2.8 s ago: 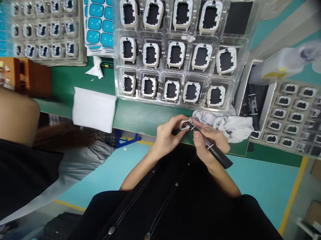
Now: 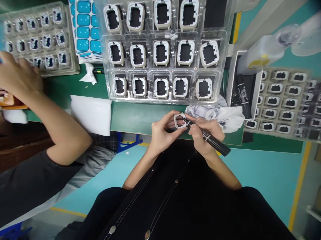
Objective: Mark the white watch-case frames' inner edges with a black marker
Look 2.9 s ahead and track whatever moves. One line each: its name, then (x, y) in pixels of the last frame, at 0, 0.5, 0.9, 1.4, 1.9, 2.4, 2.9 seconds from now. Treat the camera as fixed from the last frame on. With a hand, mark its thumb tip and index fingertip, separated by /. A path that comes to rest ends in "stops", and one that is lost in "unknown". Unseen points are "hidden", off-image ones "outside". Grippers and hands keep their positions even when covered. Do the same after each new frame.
left hand: (188, 129)/(181, 114) (188, 129)/(181, 115) (184, 126)/(181, 116) (183, 126)/(182, 115) (183, 125)/(183, 117) (188, 129)/(181, 113) (190, 130)/(182, 113)

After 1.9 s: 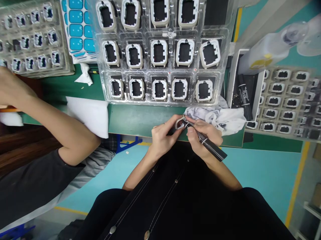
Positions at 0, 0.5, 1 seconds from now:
left hand: (183, 127)/(182, 118) (187, 131)/(181, 114) (189, 132)/(181, 115)

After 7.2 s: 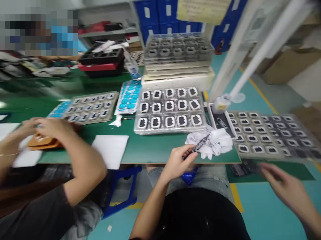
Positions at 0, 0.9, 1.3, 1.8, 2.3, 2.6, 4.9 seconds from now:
black marker pen: (199, 145) (193, 147) (194, 147) (193, 148) (194, 149) (193, 149) (197, 146)
clear plastic tray of watch cases: (252, 133) (247, 135) (247, 134) (258, 133) (264, 144) (257, 148) hidden
white watch-case frame: (271, 149) (271, 149) (271, 149) (286, 154) (276, 168) (250, 163) hidden
left hand: (197, 153)/(197, 148) (193, 155)/(191, 149) (193, 156)/(191, 149) (192, 156)/(190, 150) (192, 158)/(191, 150) (192, 157)/(191, 150) (199, 154)/(197, 145)
right hand: (263, 160)/(252, 157) (255, 135)/(250, 135) (254, 134)/(253, 136) (271, 132)/(270, 133) (269, 147)/(268, 148) (257, 148)/(254, 148) unknown

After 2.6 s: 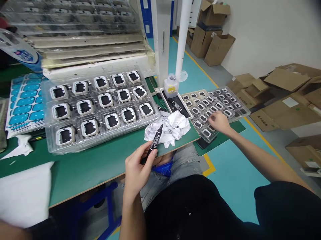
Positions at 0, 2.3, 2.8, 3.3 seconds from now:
clear plastic tray of watch cases: (211, 118) hidden hidden (105, 100)
white watch-case frame: (207, 133) hidden hidden outside
left hand: (155, 150)/(153, 143) (159, 144)/(157, 136) stops

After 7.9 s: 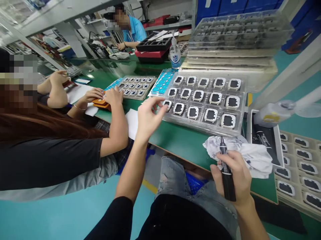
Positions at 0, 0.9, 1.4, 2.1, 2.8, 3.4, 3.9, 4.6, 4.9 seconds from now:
black marker pen: (226, 170) (223, 170) (233, 191) (241, 193) (238, 190) (239, 192) (231, 190) (253, 191) (228, 177)
white watch-case frame: (167, 105) (167, 107) (179, 133) (193, 131) (186, 136) (186, 142) (180, 136) (194, 145) (196, 147)
left hand: (169, 108)/(168, 104) (169, 108)/(168, 103) (185, 132)/(179, 124) (202, 137)/(201, 127) (193, 143)/(188, 132) (191, 152)/(190, 138) (186, 143)/(184, 132) (204, 157)/(198, 140) (205, 156)/(200, 140)
right hand: (212, 163)/(216, 154) (210, 162)/(212, 156) (215, 171)/(216, 170) (224, 169)/(228, 169) (222, 168)/(227, 170) (226, 171)/(229, 172) (217, 169)/(226, 173) (227, 169)/(240, 167) (206, 158)/(215, 158)

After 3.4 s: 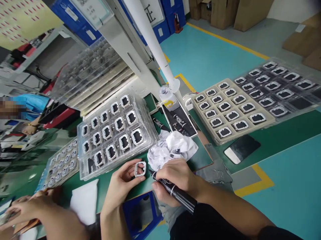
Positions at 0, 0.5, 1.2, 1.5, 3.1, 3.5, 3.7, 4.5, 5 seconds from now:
black marker pen: (174, 191) (174, 191) (177, 182) (157, 190) hidden (149, 189) (150, 187) (155, 183) (155, 186)
white watch-case frame: (140, 169) (133, 167) (139, 170) (137, 173) (142, 172) stops
left hand: (145, 176)/(140, 161) (138, 172)/(133, 160) (150, 175)/(140, 162) (146, 178)/(137, 164) (148, 173)/(141, 165) (149, 173)/(141, 165) (149, 173)/(141, 164) (153, 177)/(142, 163) (151, 175)/(143, 164)
right hand: (155, 184)/(155, 183) (154, 185)/(158, 183) (162, 175)/(161, 170) (143, 181)/(143, 179) unknown

